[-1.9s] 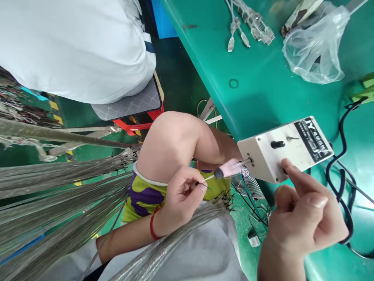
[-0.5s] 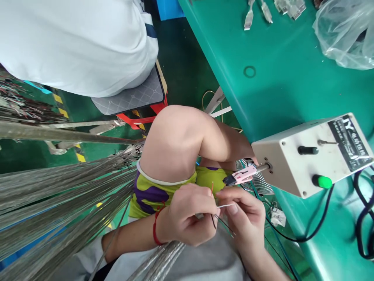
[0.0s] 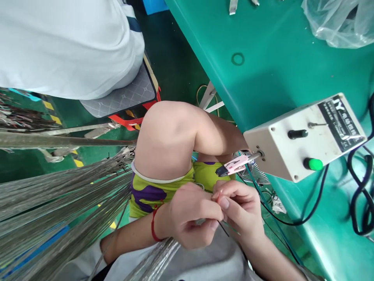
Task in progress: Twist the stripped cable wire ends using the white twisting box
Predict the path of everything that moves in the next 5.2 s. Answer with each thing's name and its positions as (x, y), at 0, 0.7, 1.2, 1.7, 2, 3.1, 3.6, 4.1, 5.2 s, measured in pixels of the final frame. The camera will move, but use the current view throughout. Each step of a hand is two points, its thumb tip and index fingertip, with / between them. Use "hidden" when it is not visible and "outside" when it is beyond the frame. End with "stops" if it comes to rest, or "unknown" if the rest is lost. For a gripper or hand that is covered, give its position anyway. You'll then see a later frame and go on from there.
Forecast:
silver cable with stripped wire ends: (216, 208) (216, 215) (209, 212) (197, 191) (197, 184) (200, 181) (196, 183) (205, 206) (202, 199)
left hand: (217, 219)/(220, 225) (225, 224)/(223, 227) (218, 216)/(217, 215) (207, 189)/(206, 189) (207, 181)/(206, 181) (207, 181)/(209, 185) (206, 183)/(204, 184) (214, 205)/(214, 215) (213, 198)/(213, 210)
right hand: (215, 197)/(215, 203) (222, 202)/(220, 205) (219, 220)/(217, 212) (247, 164)/(227, 173) (250, 162)/(226, 156) (364, 241)/(305, 199) (320, 200)/(310, 185) (222, 198)/(221, 196) (247, 166)/(228, 174)

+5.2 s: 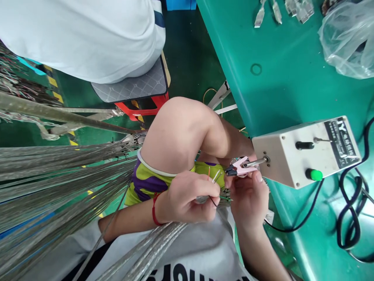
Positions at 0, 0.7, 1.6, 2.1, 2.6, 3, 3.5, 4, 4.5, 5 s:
silver cable with stripped wire ends: (208, 193) (210, 174) (208, 175) (195, 179) (210, 200) (212, 200) (210, 193) (206, 178) (208, 174) (211, 175)
left hand: (218, 194)/(218, 203) (223, 176)/(219, 177) (219, 179)/(219, 179) (208, 183)/(206, 179) (218, 204)/(217, 202) (220, 205)/(219, 206) (221, 199)/(218, 198) (217, 183)/(215, 182) (219, 179)/(218, 178) (220, 177)/(220, 180)
right hand: (254, 168)/(232, 174) (259, 159)/(239, 157) unknown

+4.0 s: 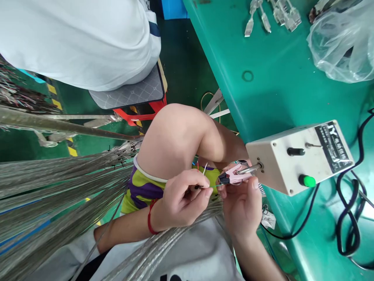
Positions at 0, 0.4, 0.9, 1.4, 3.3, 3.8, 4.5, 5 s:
silver cable with stripped wire ends: (200, 187) (202, 182) (205, 182) (202, 182) (222, 210) (211, 202) (202, 195) (135, 185)
right hand: (253, 173)/(227, 176) (246, 171)/(229, 167) (246, 170)/(224, 160) (328, 228)/(299, 185) (223, 203)/(209, 209) unknown

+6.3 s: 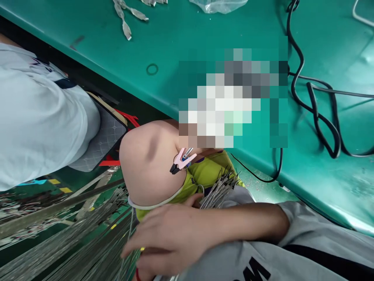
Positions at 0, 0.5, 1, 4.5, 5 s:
right hand: (131, 271)/(123, 261) (190, 242)/(175, 240) (197, 227)/(182, 232) unknown

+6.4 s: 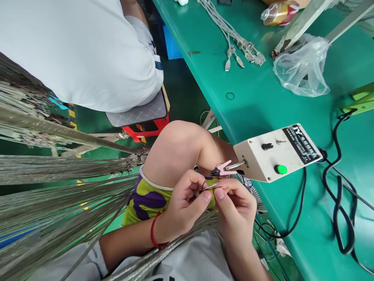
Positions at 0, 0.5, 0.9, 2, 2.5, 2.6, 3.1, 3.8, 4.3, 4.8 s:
silver cable with stripped wire ends: (203, 190) (195, 184) (194, 178) (197, 178) (198, 176) (197, 176) (195, 191) (207, 200) (193, 182) (195, 176)
left hand: (211, 190)/(204, 194) (203, 181)/(199, 188) (201, 174)/(195, 181) (205, 175)/(198, 182) (203, 174)/(192, 182) (203, 174)/(193, 182) (202, 190)/(196, 196) (218, 202)/(212, 203) (201, 178)/(197, 185) (204, 172)/(199, 180)
right hand: (213, 188)/(213, 188) (237, 175)/(217, 188) (241, 166)/(222, 162) (219, 181)/(209, 175) unknown

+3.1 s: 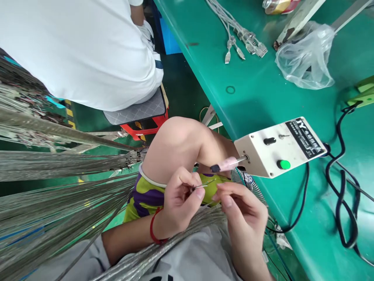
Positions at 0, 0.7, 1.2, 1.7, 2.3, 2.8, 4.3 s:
silver cable with stripped wire ends: (195, 188) (207, 197) (193, 179) (195, 172) (197, 174) (195, 174) (202, 194)
left hand: (202, 187)/(195, 193) (218, 199)/(213, 200) (201, 175)/(197, 182) (203, 168)/(199, 177) (207, 169)/(200, 178) (202, 171)/(196, 178) (210, 196)/(207, 197)
right hand: (221, 195)/(219, 190) (222, 190)/(219, 194) (235, 159)/(215, 161) (234, 161)/(218, 162) (227, 174)/(208, 177) unknown

